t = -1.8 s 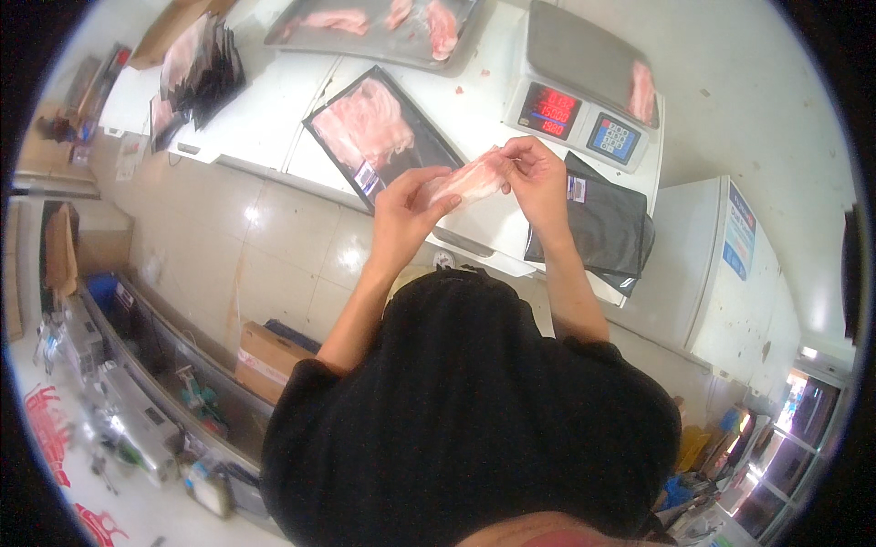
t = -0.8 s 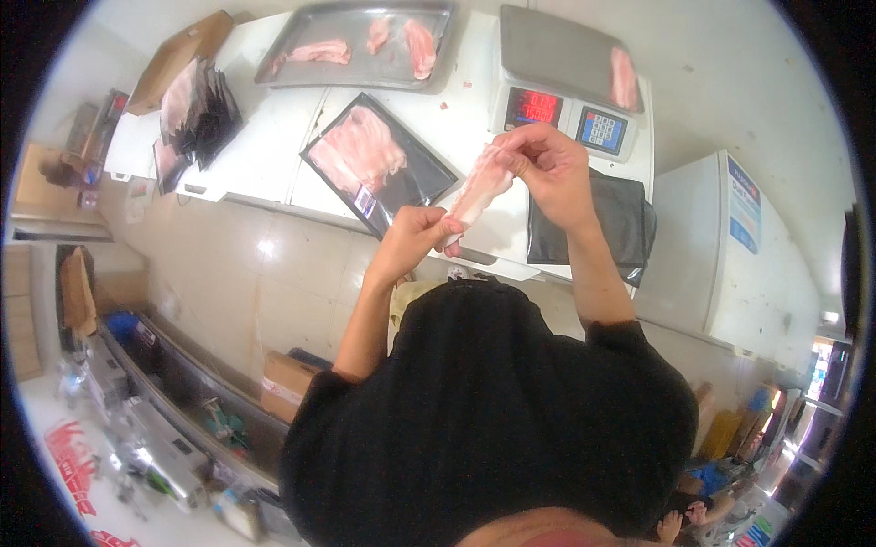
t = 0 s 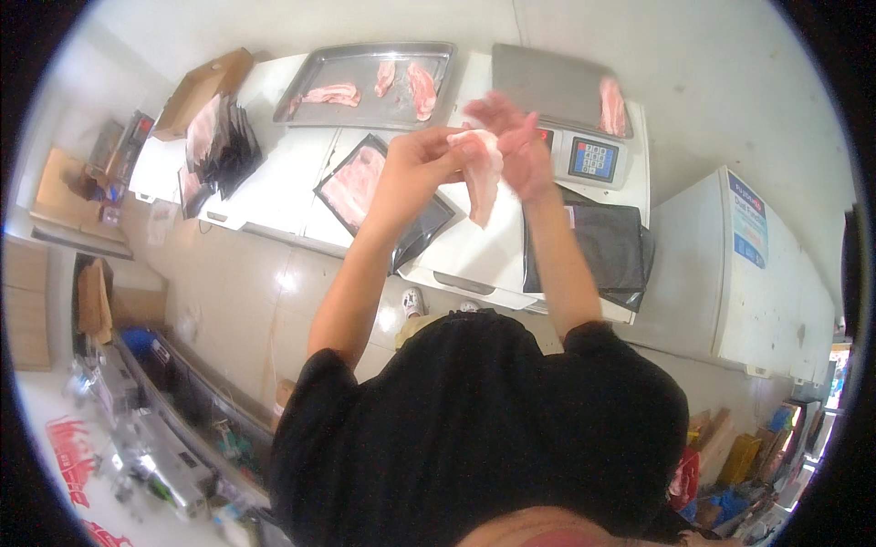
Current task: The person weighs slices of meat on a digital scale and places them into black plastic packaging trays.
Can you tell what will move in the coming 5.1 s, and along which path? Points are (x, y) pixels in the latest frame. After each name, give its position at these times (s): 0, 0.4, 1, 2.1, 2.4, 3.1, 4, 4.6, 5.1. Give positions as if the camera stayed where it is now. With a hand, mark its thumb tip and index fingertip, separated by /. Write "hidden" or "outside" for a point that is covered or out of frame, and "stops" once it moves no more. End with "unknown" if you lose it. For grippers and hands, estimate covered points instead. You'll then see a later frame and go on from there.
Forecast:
black and clear plastic meat pouch: (372, 200) (372, 200) (371, 187) (351, 189) (356, 193) (355, 194) (372, 202) stops
wide pork belly slice: (479, 171) (445, 209) (454, 280) (384, 181) (380, 181) (371, 179) hidden hidden hidden
left hand: (467, 142)/(475, 137) (413, 172)/(414, 172) (422, 246)/(414, 244) (396, 258)/(396, 245) (399, 264)/(401, 252) (339, 190)/(341, 177) (353, 198)/(350, 179) (319, 205)/(314, 192) (324, 290)/(315, 283)
right hand: (533, 112)/(487, 91) (464, 186)/(433, 167) (457, 264)/(439, 255) (378, 205)/(386, 186) (373, 215)/(387, 191) (363, 191)/(385, 160) (418, 273)/(415, 254) (619, 107)/(633, 107) (609, 101)/(624, 102)

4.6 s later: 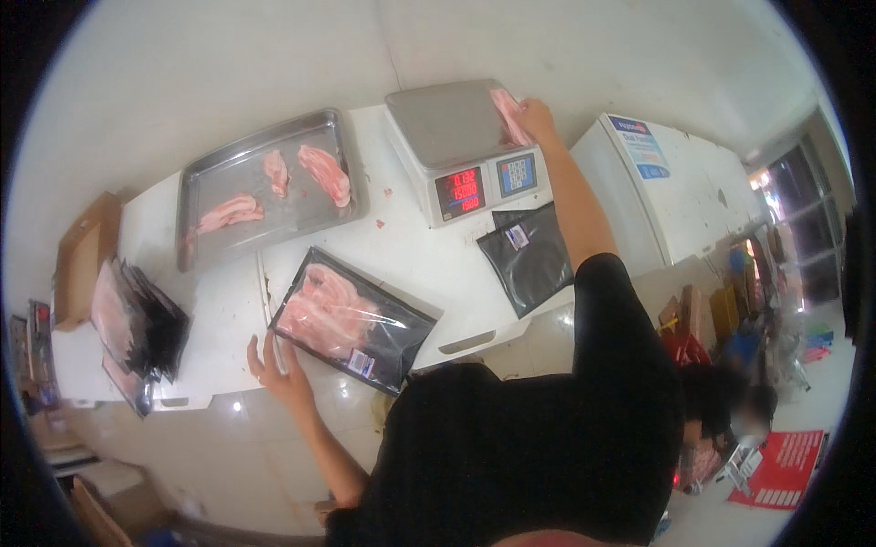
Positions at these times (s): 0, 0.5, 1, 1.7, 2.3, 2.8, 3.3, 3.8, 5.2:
narrow pork belly slice: (508, 115) (504, 115) (504, 114) (512, 108) (457, 244) (487, 276) (483, 281) (463, 258) (495, 287)
left hand: (286, 346)/(271, 335) (338, 422)/(324, 420) (345, 399)/(331, 396) (372, 340)/(363, 331) (477, 255)/(439, 220) (480, 256)/(434, 218) (482, 283)/(443, 224) (463, 271)/(455, 254) (493, 297)/(477, 272)
right hand: (509, 111)/(520, 105) (495, 108)/(506, 102) (497, 103)/(508, 96) (511, 93)/(510, 87) (468, 233)/(451, 206) (484, 245)/(466, 225) (480, 269)/(460, 255) (472, 236)/(472, 227) (512, 277)/(501, 267)

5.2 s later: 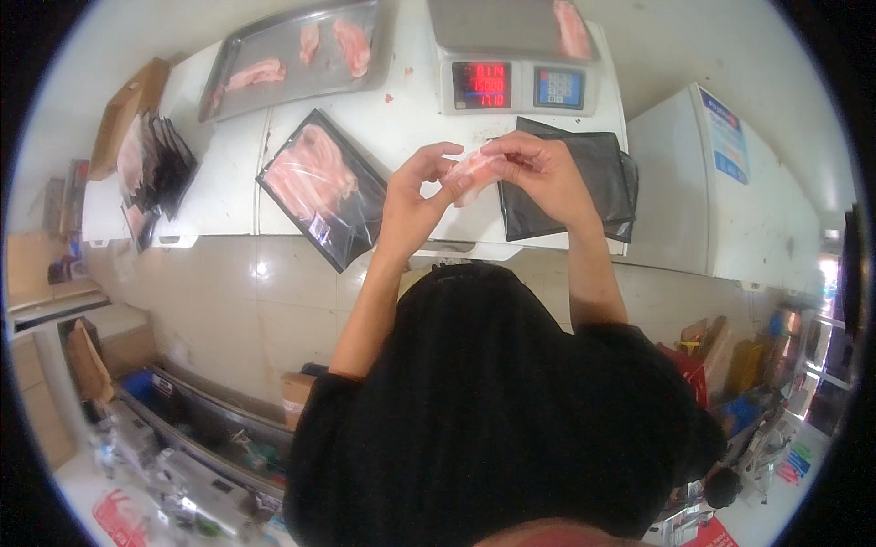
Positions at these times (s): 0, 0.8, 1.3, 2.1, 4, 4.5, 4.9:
black and clear plastic meat pouch: (323, 190) (323, 190) (323, 190) (323, 190) (330, 171) stops
narrow pork belly slice: (474, 172) (488, 156) (474, 126) (429, 131) (317, 158) (313, 164) (309, 158)
left hand: (468, 182)/(459, 150) (469, 189)/(468, 178) (466, 183)/(459, 162) (397, 96)/(407, 102) (365, 238)/(366, 226) (371, 248)/(373, 236) (369, 242)/(372, 228)
right hand: (496, 167)/(487, 153) (503, 149)/(496, 142) (488, 103)/(481, 88) (461, 111)/(411, 97) (341, 194)/(349, 170) (334, 191)/(345, 163) (322, 182)/(333, 152)

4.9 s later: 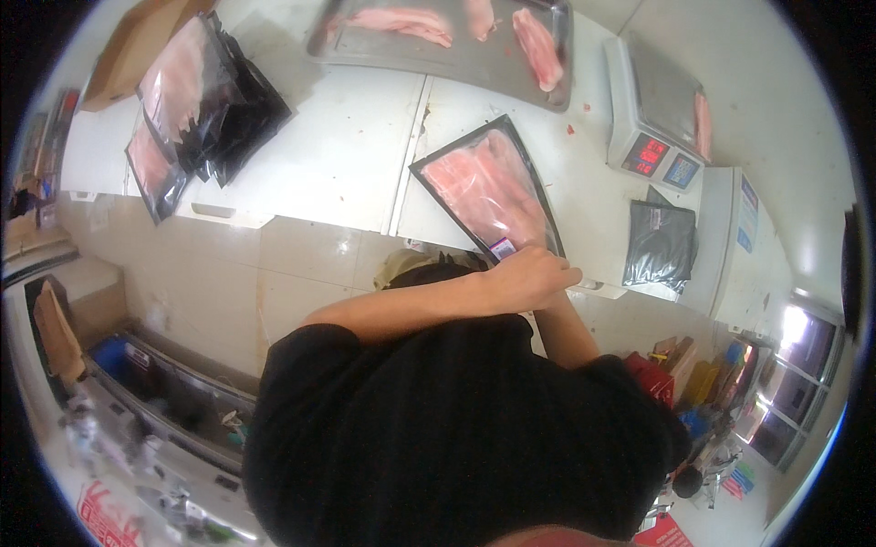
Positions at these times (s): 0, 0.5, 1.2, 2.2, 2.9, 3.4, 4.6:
black and clear plastic meat pouch: (495, 194) (494, 194) (507, 183) (505, 198) (502, 197) (508, 202) (525, 218)
left hand: (553, 290)/(562, 279) (554, 290)/(560, 280) (465, 176)/(469, 143) (452, 164)/(445, 133) (438, 154)/(442, 140) (438, 156)/(442, 144) (414, 206)/(410, 198)
right hand: (514, 215)/(507, 173) (514, 214)/(506, 170) (509, 184)/(502, 136) (516, 252)/(522, 225) (474, 183)/(474, 146) (499, 221)/(501, 198) (690, 114)/(699, 112)

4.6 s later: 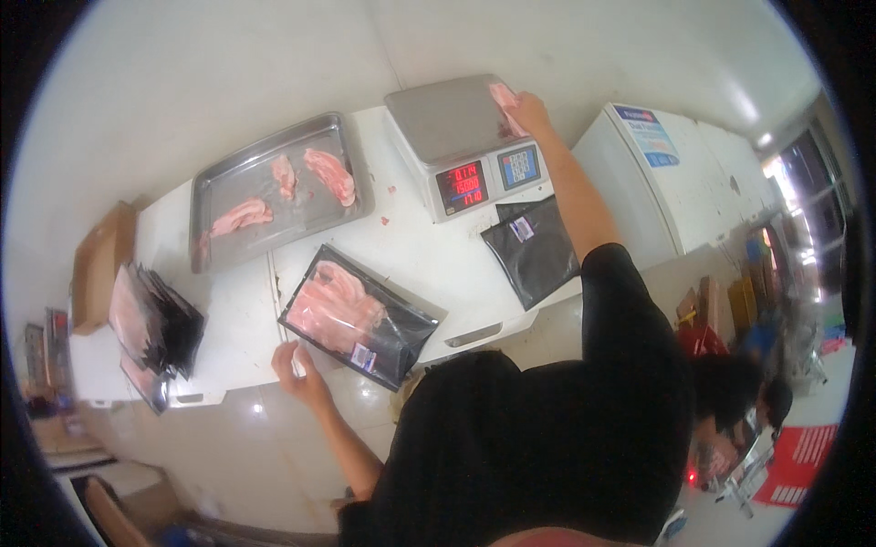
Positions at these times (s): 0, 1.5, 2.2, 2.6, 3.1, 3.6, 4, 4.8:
thin pork belly slice: (506, 107) (516, 101) (439, 280) (426, 297) (427, 298) (423, 299) (426, 299) (389, 328)
left hand: (299, 349)/(294, 345) (364, 390)/(359, 387) (449, 282)/(435, 270) (417, 292)/(426, 284) (427, 298)/(432, 286) (428, 300)/(429, 288) (434, 300)/(432, 288) (392, 336)/(408, 328)
right hand: (505, 107)/(513, 97) (524, 75)/(517, 77) (441, 260)/(424, 240) (459, 301)/(454, 288) (457, 301)/(459, 290) (456, 305)/(455, 292) (456, 306)/(453, 295) (411, 331)/(404, 320)

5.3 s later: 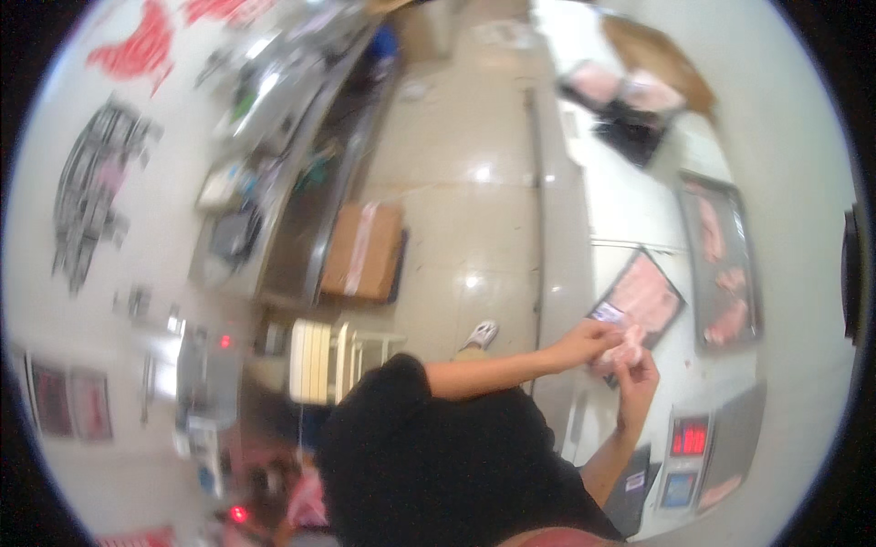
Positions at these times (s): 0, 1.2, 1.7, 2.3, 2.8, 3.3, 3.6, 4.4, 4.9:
thin pork belly slice: (626, 347) (646, 388) (629, 409) (621, 413) (611, 412) (632, 427) (645, 432) (558, 400) hidden
left hand: (619, 340)/(624, 338) (641, 391)/(656, 374) (631, 413)/(655, 388) (617, 413)/(627, 402) (599, 399)/(601, 394) (618, 422)/(642, 407) (664, 416)/(666, 411) (591, 368)/(594, 357) (595, 359)/(602, 363)
right hand: (618, 363)/(625, 348) (651, 401)/(670, 391) (641, 418)/(645, 416) (618, 426)/(632, 416) (625, 425)/(627, 418) (632, 431)/(639, 428) (679, 455)/(687, 402) (545, 420)/(567, 405) unknown

